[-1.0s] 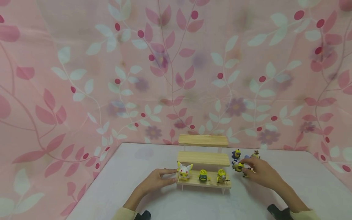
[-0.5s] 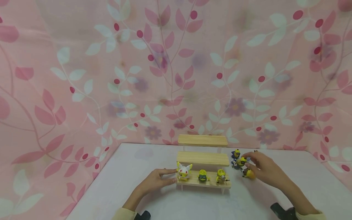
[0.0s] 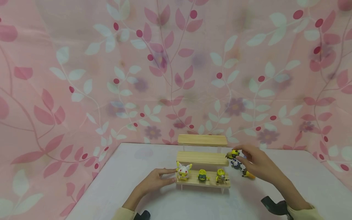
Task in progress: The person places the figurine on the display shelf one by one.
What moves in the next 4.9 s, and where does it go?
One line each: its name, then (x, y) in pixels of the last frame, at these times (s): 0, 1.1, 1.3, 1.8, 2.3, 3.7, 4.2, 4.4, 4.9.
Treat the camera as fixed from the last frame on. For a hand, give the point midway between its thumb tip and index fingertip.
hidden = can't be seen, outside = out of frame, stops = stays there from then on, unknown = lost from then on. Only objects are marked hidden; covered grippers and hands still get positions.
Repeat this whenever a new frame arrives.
yellow minion figurine in dark outfit: (234, 154) (202, 148) (198, 149) (186, 149) (183, 152) stops
right hand: (235, 155) (203, 148) (198, 149) (187, 148) (183, 151) (196, 152) (206, 154) (209, 155) (219, 157)

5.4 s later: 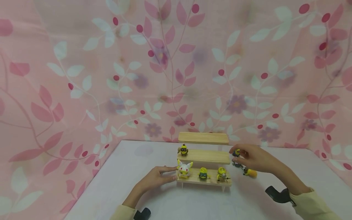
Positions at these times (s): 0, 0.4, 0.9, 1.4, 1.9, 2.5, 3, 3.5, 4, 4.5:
right hand: (231, 159) (238, 163) (246, 169) (253, 173) (253, 176) (252, 176) (252, 174) (253, 174) (250, 175) (249, 174)

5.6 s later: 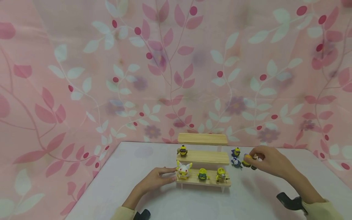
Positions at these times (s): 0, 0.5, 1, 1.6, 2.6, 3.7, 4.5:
orange-yellow minion figurine: (247, 161) (235, 152) (222, 150) (209, 150) (201, 153) stops
right hand: (246, 161) (233, 153) (221, 150) (208, 151) (200, 153) stops

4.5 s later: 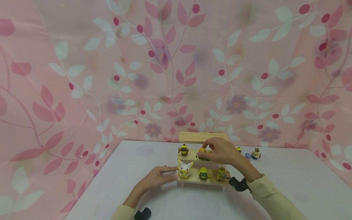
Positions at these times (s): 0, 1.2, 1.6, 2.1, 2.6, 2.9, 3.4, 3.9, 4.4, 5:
right hand: (199, 154) (205, 154) (216, 155) (225, 155) (233, 158) (234, 158) (237, 160) (238, 161) (239, 166) (238, 166)

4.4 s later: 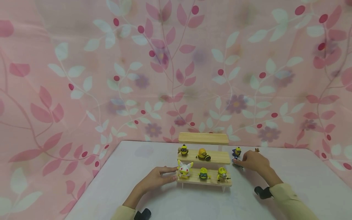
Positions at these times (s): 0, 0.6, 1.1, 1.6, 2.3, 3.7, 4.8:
dark gray and white Kuromi figurine: (237, 161) (237, 161) (239, 162) (241, 159) (239, 151) (221, 152) (221, 153)
right hand: (239, 166) (238, 167) (241, 165) (241, 163) (238, 155) (220, 154) (232, 153)

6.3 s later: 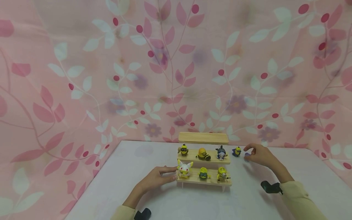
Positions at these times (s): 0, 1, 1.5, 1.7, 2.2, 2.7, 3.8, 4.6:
small blue-purple figurine: (247, 156) (248, 156) (248, 153) (248, 151) (245, 144) (236, 137) (200, 129) (187, 130)
right hand: (244, 156) (246, 158) (246, 157) (245, 154) (242, 146) (234, 138) (197, 132) (184, 133)

